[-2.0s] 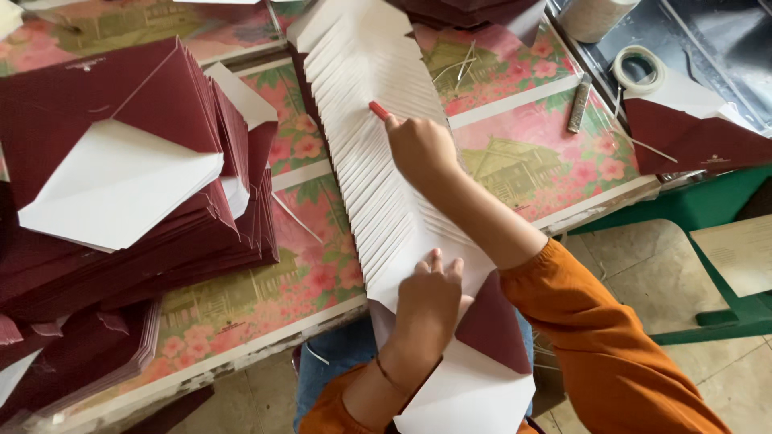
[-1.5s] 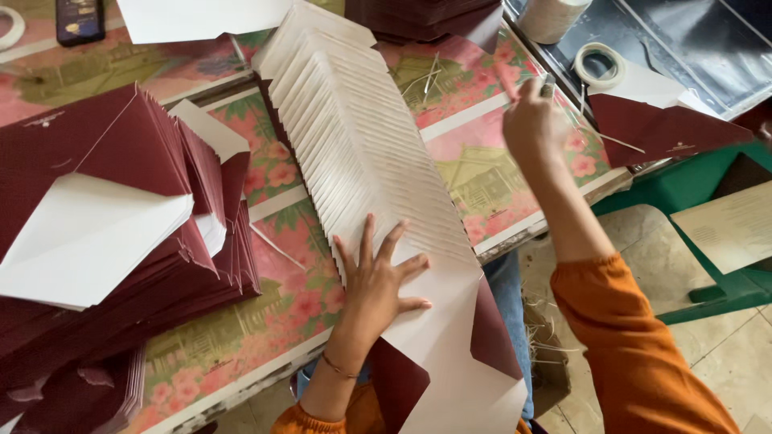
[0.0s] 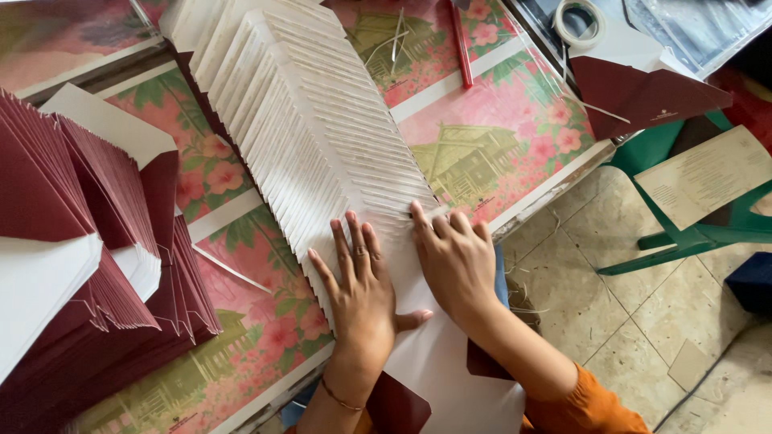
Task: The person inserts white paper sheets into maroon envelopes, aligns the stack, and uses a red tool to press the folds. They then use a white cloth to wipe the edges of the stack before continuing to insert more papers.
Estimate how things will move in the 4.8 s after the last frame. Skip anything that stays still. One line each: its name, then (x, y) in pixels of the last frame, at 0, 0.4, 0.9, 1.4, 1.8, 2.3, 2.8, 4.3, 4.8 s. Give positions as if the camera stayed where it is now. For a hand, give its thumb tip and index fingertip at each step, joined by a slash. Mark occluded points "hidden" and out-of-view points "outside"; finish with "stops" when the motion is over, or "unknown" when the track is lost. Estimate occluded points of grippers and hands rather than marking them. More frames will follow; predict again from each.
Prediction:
fanned stack of maroon and white envelopes: (344, 187) (338, 179) (344, 186) (332, 182) (330, 176) (322, 177) (340, 185) (356, 193) (350, 197)
bunch of white tape backing strips: (425, 213) (358, 131) (346, 61) (303, 50) outside outside (272, 178) (259, 183) (331, 155)
left hand: (436, 327)/(366, 231) (434, 325)/(366, 232) (433, 328)/(368, 227) (433, 328)/(368, 229) (411, 291)/(367, 230) (431, 329)/(364, 228) (437, 329)/(366, 233) (438, 316)/(398, 253) (401, 290)/(388, 262)
right hand: (416, 236)/(414, 208) (367, 140)/(367, 118) (377, 64)/(363, 33) (320, 55)/(323, 27) outside outside (306, 157)/(263, 141) (299, 183)/(264, 161) (378, 138)/(345, 125)

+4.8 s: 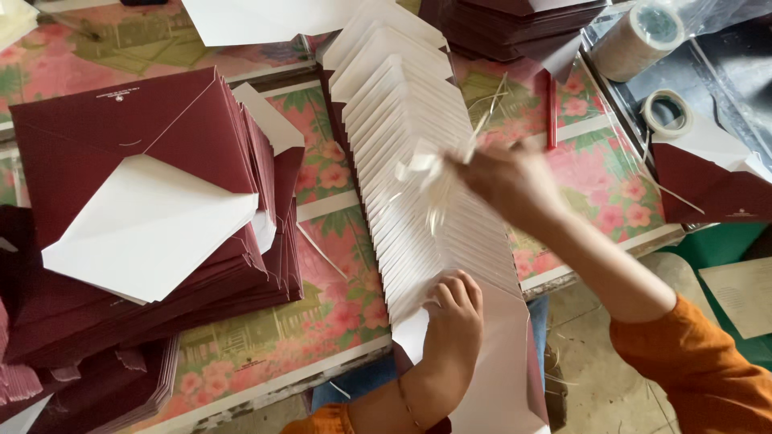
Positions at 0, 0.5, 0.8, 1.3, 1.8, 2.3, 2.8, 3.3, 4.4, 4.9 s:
fanned stack of maroon and white envelopes: (432, 217) (436, 224) (436, 217) (438, 232) (438, 231) (436, 246) (433, 247) (435, 243) (450, 260) (440, 252)
bunch of white tape backing strips: (432, 178) (393, 165) (401, 263) (440, 241) (407, 294) (514, 230) (439, 250) (388, 314) (553, 387) hidden
left hand: (457, 309)/(451, 282) (471, 342)/(449, 309) (491, 362)/(454, 313) (466, 355)/(449, 320) (466, 391)/(455, 375) (467, 360)/(446, 329) (464, 367)/(443, 337) (448, 389)/(446, 351) (442, 353)/(453, 335) (463, 364)/(452, 333)
right hand: (474, 174)/(451, 158) (419, 168)/(405, 148) (417, 252)/(395, 238) (464, 243)/(444, 221) (425, 291)/(401, 274) (544, 244)/(525, 218) (457, 253)/(441, 230) (421, 309)/(386, 298) (568, 407)/(576, 396) (520, 321)/(500, 294)

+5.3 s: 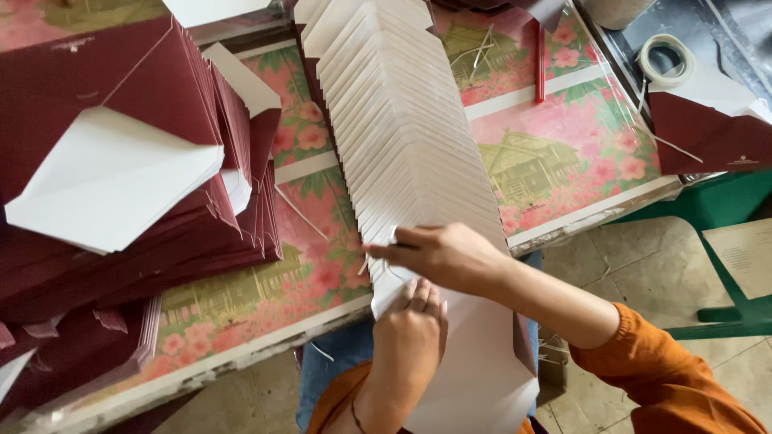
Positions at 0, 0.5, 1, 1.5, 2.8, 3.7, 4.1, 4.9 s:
fanned stack of maroon and white envelopes: (422, 205) (420, 192) (417, 180) (427, 177) (498, 195) (484, 207) stops
left hand: (444, 312)/(435, 294) (464, 280)/(436, 259) (464, 280)/(440, 241) (464, 279)/(443, 240) (431, 347)/(382, 269) (417, 252)/(428, 231) (447, 299)/(438, 273) (429, 327)/(416, 297)
right hand: (412, 258)/(376, 245) (449, 56)/(466, 39) outside (425, 38)/outside (512, 241)/(488, 221) (387, 291)/(378, 268) (467, 233)/(483, 216) (425, 283)/(408, 241)

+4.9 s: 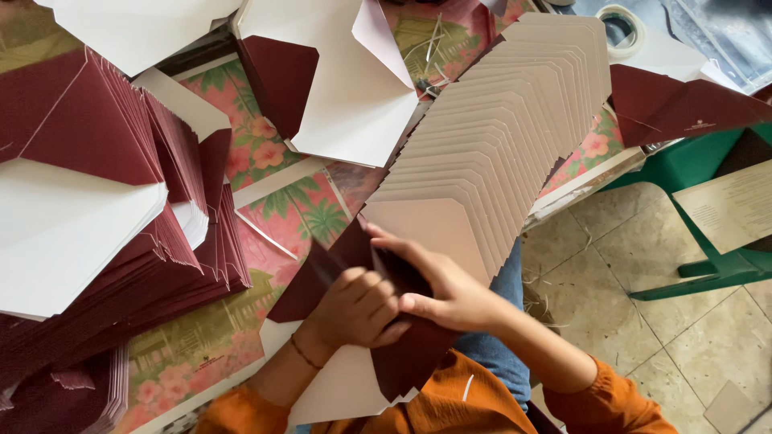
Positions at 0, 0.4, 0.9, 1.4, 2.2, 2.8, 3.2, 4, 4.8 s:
left hand: (410, 334)/(395, 304) (425, 342)/(408, 301) (373, 321)/(373, 293) (424, 318)/(411, 281) (381, 349)/(372, 301) (373, 340)/(366, 312) (407, 332)/(394, 284) (421, 337)/(409, 292) (405, 355)/(391, 312)
right hand: (395, 296)/(375, 252) (435, 240)/(417, 221) (399, 315)/(402, 276) (446, 247)/(422, 220) (398, 289)/(372, 260) (396, 293)/(370, 256) (389, 292)/(374, 267) (418, 257)/(398, 243) (406, 282)/(381, 245)

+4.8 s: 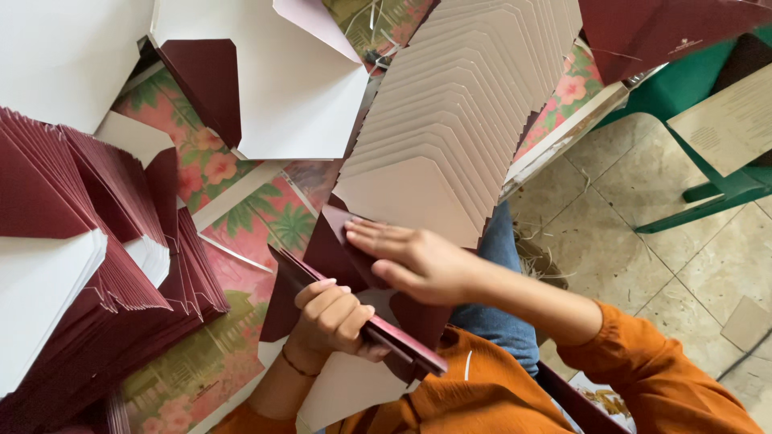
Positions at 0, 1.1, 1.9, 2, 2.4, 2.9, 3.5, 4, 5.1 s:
fanned stack of maroon and white envelopes: (425, 187) (419, 180) (417, 176) (419, 177) (422, 172) (425, 167) (430, 166) (433, 155) (441, 151)
left hand: (392, 351)/(372, 309) (418, 288)/(417, 246) (431, 277)/(415, 247) (428, 300)/(415, 254) (438, 277)/(420, 241) (437, 295)/(416, 248) (447, 274)/(427, 234) (450, 291)/(428, 246) (468, 226)/(454, 190)
right hand: (380, 278)/(348, 243) (422, 180)/(423, 162) (452, 156)/(432, 159) (409, 216)/(386, 176) (445, 158)/(434, 147) (407, 206)/(381, 206) (414, 198)/(398, 185) (401, 217)/(378, 203) (443, 120)/(438, 131)

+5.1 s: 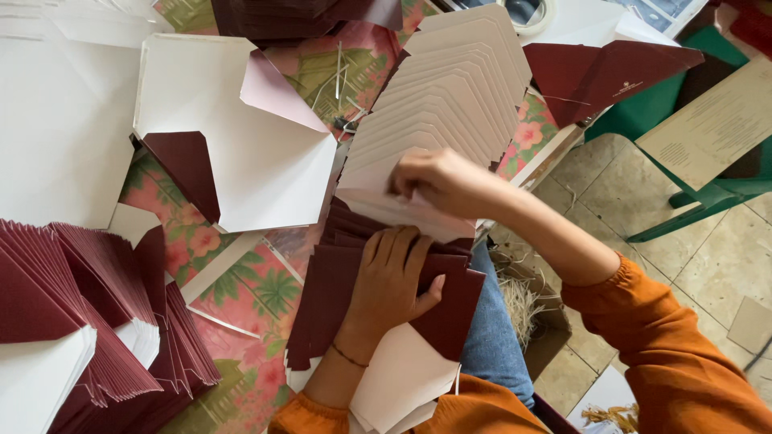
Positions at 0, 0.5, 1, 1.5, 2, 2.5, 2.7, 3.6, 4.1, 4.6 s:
fanned stack of maroon and white envelopes: (410, 217) (411, 213) (410, 208) (412, 205) (411, 206) (413, 199) (415, 196) (416, 189) stops
left hand: (443, 284)/(427, 250) (449, 280)/(432, 249) (446, 298)/(432, 257) (447, 305)/(433, 261) (453, 250)/(444, 221) (452, 242)/(446, 219) (452, 254)/(441, 227) (455, 265)/(435, 221) (462, 227)/(448, 201) (452, 211)/(446, 190)
right hand: (409, 189)/(404, 201) (429, 164)/(416, 164) (402, 220)/(377, 208) (396, 244)/(382, 232) (420, 157)/(413, 160) (438, 136)/(422, 127) (401, 185)/(387, 187) (397, 212)/(375, 199) (402, 157)/(383, 160) (430, 127)/(420, 124)

